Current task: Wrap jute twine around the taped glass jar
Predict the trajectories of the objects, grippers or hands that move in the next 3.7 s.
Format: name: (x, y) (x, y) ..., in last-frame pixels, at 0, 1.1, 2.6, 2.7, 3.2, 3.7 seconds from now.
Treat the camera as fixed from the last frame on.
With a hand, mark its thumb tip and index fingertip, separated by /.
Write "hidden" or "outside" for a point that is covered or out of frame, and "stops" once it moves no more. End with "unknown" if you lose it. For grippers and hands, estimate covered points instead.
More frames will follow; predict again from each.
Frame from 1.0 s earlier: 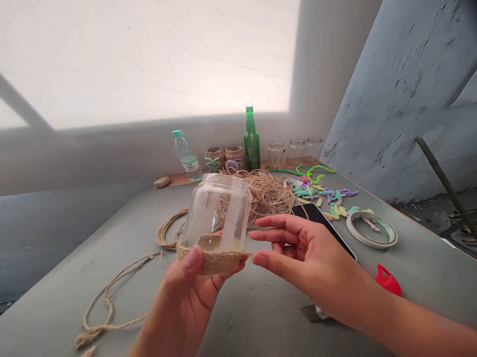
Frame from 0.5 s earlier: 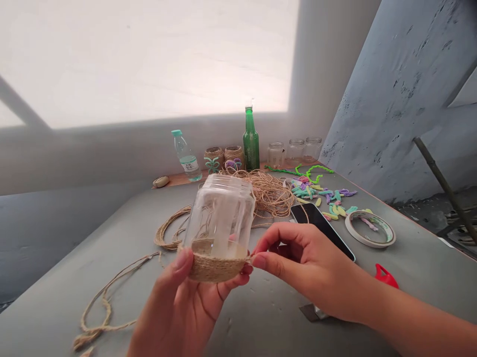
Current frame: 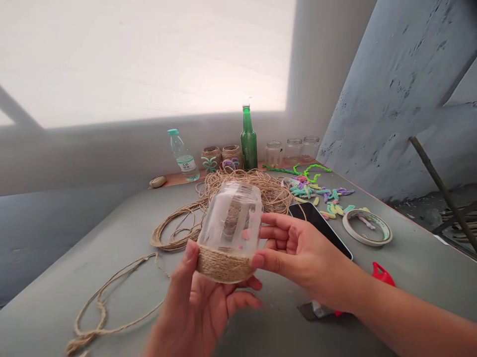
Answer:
clear glass jar with tape strips: (230, 233) (220, 234) hidden (219, 226) (222, 228) (228, 229)
left hand: (202, 236)/(247, 241) (197, 244)/(233, 231) unknown
right hand: (247, 262)/(242, 222) (244, 271)/(243, 233) (246, 256)/(246, 219) (246, 254)/(248, 223) (246, 264)/(249, 229) (246, 270)/(252, 227)

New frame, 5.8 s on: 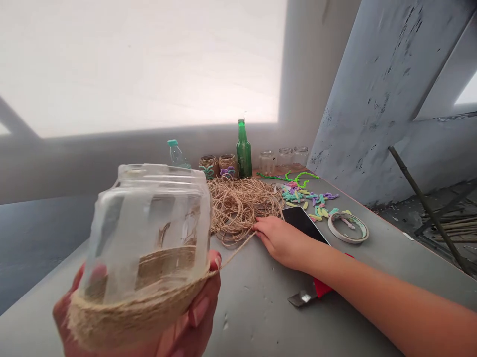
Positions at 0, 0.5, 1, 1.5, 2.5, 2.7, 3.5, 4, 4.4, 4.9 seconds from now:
clear glass jar with tape strips: hidden hidden (192, 247) (209, 231) (222, 251) (228, 240) (217, 232) (225, 239) (231, 246) (231, 241)
tangled jute twine: (240, 206) (237, 182) (249, 192) (253, 194) (252, 192) (253, 191) (247, 195) stops
right hand: (250, 241)/(250, 233) (234, 202)/(233, 194) (254, 210)/(255, 213) (256, 273)/(267, 277) (250, 270)/(241, 239) (250, 259)/(241, 244) (249, 262)/(255, 260) (249, 276)/(254, 283) (244, 279)/(246, 264) (247, 269)/(249, 237)

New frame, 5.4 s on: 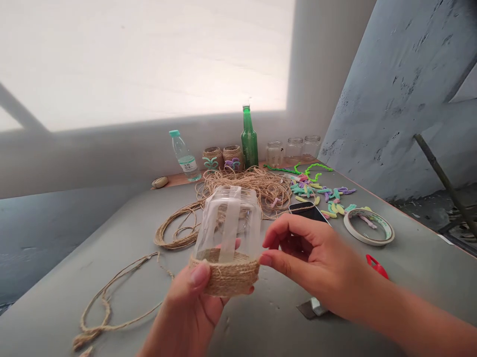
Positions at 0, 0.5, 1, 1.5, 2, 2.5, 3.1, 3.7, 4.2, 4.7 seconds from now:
clear glass jar with tape strips: (228, 240) (230, 244) (219, 232) (224, 239) (230, 249) (230, 238) (217, 228) (226, 241) (237, 236) (224, 233)
left hand: (209, 257)/(237, 247) (212, 257)/(238, 240) (223, 247)/(234, 247) unknown
right hand: (255, 263)/(267, 255) (250, 264)/(242, 238) (255, 276)/(270, 293) (256, 272)/(269, 296) (248, 285)/(250, 250) (248, 270)/(254, 233) (260, 250)/(255, 256) (253, 258)/(260, 258) (251, 269)/(250, 224) (256, 251)/(257, 237)

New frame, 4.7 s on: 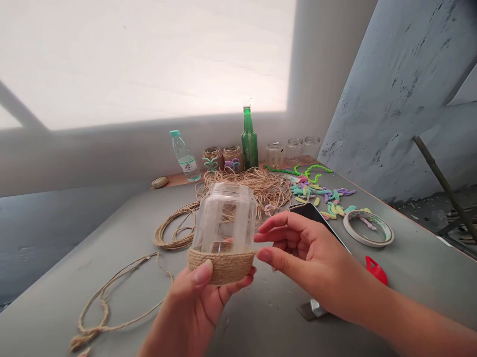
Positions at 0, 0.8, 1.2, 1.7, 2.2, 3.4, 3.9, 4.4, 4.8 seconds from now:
clear glass jar with tape strips: (224, 233) (228, 242) (235, 238) (217, 227) (224, 242) (228, 245) (224, 239) stops
left hand: (218, 253)/(240, 250) (204, 259)/(241, 250) (233, 260)/(240, 239) (204, 241)/(224, 228) (196, 247)/(235, 239) (204, 250)/(244, 242) (225, 261)/(238, 244) unknown
right hand: (257, 251)/(257, 237) (251, 269)/(251, 233) (251, 278)/(253, 222) (262, 244)/(258, 249) (255, 256)/(256, 230) (251, 267)/(246, 236) (254, 260)/(257, 222) (262, 259)/(260, 266) (257, 261)/(260, 272)

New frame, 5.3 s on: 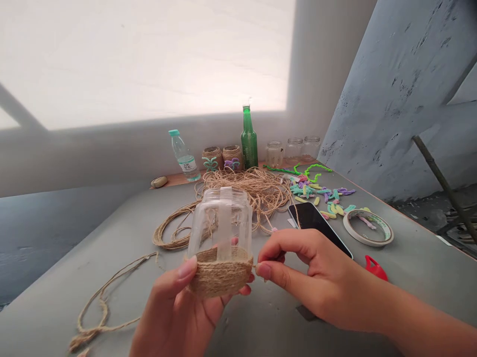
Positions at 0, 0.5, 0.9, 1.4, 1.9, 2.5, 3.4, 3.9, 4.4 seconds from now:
clear glass jar with tape strips: (221, 242) (226, 249) (230, 249) (227, 241) (230, 243) (235, 245) (221, 254) (234, 244) (221, 248)
left hand: (196, 253)/(236, 244) (195, 258)/(233, 243) (202, 251)/(242, 243) (225, 257)/(239, 243) unknown
right hand: (257, 272)/(262, 289) (253, 274)/(266, 291) (253, 265)/(247, 232) (254, 261)/(259, 242) (257, 258)/(260, 262) (257, 260)/(253, 224) (254, 270)/(258, 248) (259, 263)/(257, 223) (259, 261)/(267, 267)

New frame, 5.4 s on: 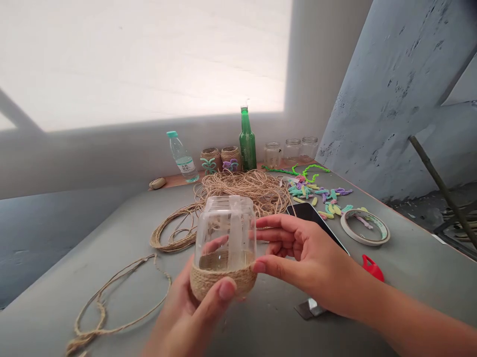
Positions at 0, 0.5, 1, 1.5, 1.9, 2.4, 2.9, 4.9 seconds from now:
clear glass jar with tape strips: (226, 248) (218, 249) (219, 254) (228, 256) (225, 248) (219, 251) (216, 247) (231, 246)
left hand: (227, 263)/(228, 239) (212, 261)/(230, 237) (190, 268)/(231, 243) (195, 256)/(229, 242) (215, 256)/(228, 235) (187, 265)/(221, 242) (184, 259)/(217, 235) (221, 262)/(233, 238)
right hand: (251, 276)/(253, 228) (257, 267)/(258, 274) (256, 268)/(254, 268) (252, 283)/(264, 274) (252, 278)/(258, 278) (254, 269)/(255, 269) (249, 282)/(261, 282) (247, 275)/(241, 243)

